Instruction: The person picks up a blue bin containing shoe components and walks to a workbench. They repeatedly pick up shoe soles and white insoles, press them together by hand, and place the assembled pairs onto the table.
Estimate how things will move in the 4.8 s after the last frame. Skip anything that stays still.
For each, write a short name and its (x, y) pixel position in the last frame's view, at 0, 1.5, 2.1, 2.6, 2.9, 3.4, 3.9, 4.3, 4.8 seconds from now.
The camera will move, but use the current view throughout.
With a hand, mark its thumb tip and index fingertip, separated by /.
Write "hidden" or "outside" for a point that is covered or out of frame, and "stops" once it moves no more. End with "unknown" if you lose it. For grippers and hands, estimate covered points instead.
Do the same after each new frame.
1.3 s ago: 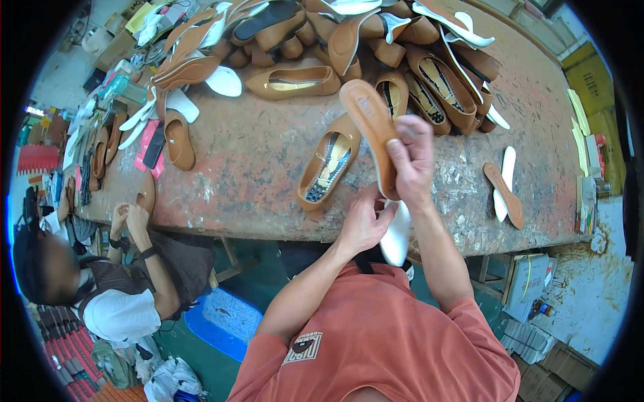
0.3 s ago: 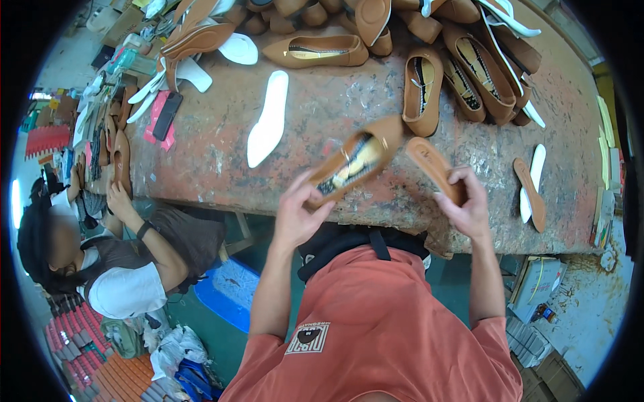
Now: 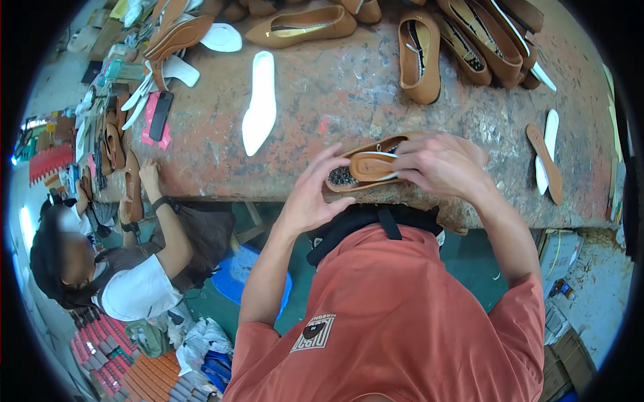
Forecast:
tan pointed flat shoe: (387, 163) (378, 161) (389, 158) (411, 142) (350, 162) (335, 171) (183, 133) stops
tan insole with white backing: (387, 166) (377, 156) (389, 156) (359, 160) (338, 164) (321, 180) (180, 134) stops
tan pointed flat shoe: (419, 57) (419, 57) (419, 57) (419, 57) (419, 57) (419, 57) (419, 57) (412, 58) (351, 119)
tan insole with white backing: (545, 163) (545, 163) (545, 163) (545, 163) (545, 163) (545, 163) (541, 159) (539, 156) (399, 153)
insole with white and tan sides: (547, 149) (547, 149) (547, 149) (547, 149) (547, 149) (547, 149) (547, 149) (545, 155) (377, 106)
left hand: (349, 196)/(347, 165) (373, 193)/(385, 167) (363, 194)/(397, 162) (406, 165)/(438, 127) (328, 176)/(325, 154) (333, 177)/(313, 157) (203, 149)/(184, 150) (418, 106)/(403, 86) (383, 117)/(384, 126)
right hand: (405, 176)/(397, 167) (403, 164)/(411, 158) (415, 182)/(419, 113) (434, 187)/(424, 163) (366, 200)/(339, 160) (405, 171)/(392, 139) (525, 147)/(542, 135) (524, 156)/(540, 148) (385, 187)/(386, 160)

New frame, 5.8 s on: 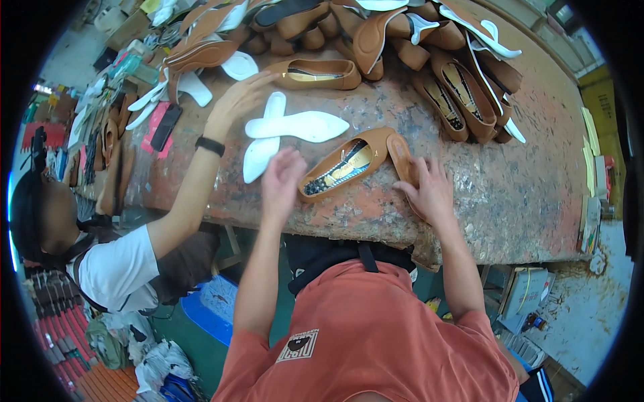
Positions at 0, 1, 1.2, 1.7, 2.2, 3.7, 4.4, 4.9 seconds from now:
tan pointed flat shoe: (348, 164) (367, 197) (370, 196) (361, 197) (371, 191) (356, 201) (209, 158) (208, 163)
tan insole with white backing: (406, 171) (355, 204) (357, 203) (362, 197) (367, 193) (341, 198) (207, 160) (205, 164)
insole with white and tan sides: (298, 127) (298, 127) (298, 127) (298, 127) (298, 127) (298, 127) (318, 98) (428, 196)
tan pointed flat shoe: (442, 107) (442, 107) (442, 107) (442, 107) (442, 107) (442, 107) (442, 107) (424, 121)
left hand: (305, 166)/(294, 153) (325, 223)/(323, 194) (327, 223)/(328, 200) (328, 227)/(328, 212) (344, 226)/(361, 204) (318, 213)/(315, 193) (218, 192)/(205, 190) (436, 161)/(421, 142)
right hand: (401, 182)/(418, 160) (357, 215)/(345, 211) (358, 216)/(348, 210) (378, 204)/(383, 194) (371, 206)/(379, 200) (338, 231)/(322, 199) (333, 115)/(329, 108) (422, 214)/(440, 203)

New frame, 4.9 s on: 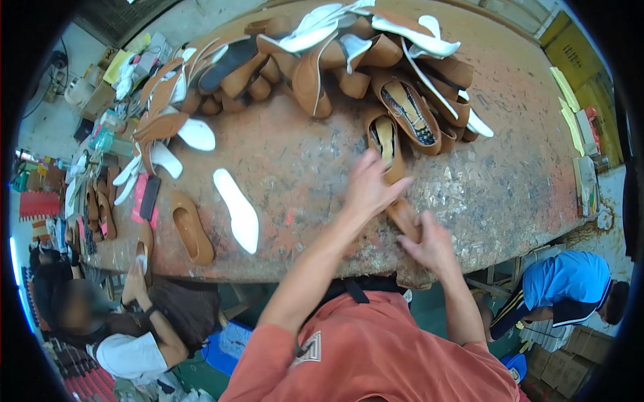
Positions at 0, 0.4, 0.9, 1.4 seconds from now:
insole with white and tan sides: (406, 220) (367, 230) (327, 243) (335, 238)
tan pointed flat shoe: (385, 147) (332, 235) stops
left hand: (405, 184)/(388, 168) (309, 265)/(305, 254) (308, 270)/(295, 244) (307, 273)/(304, 259)
right hand: (403, 239)/(420, 223) (383, 243)/(381, 231) (331, 257)/(319, 253) (352, 219)/(348, 197)

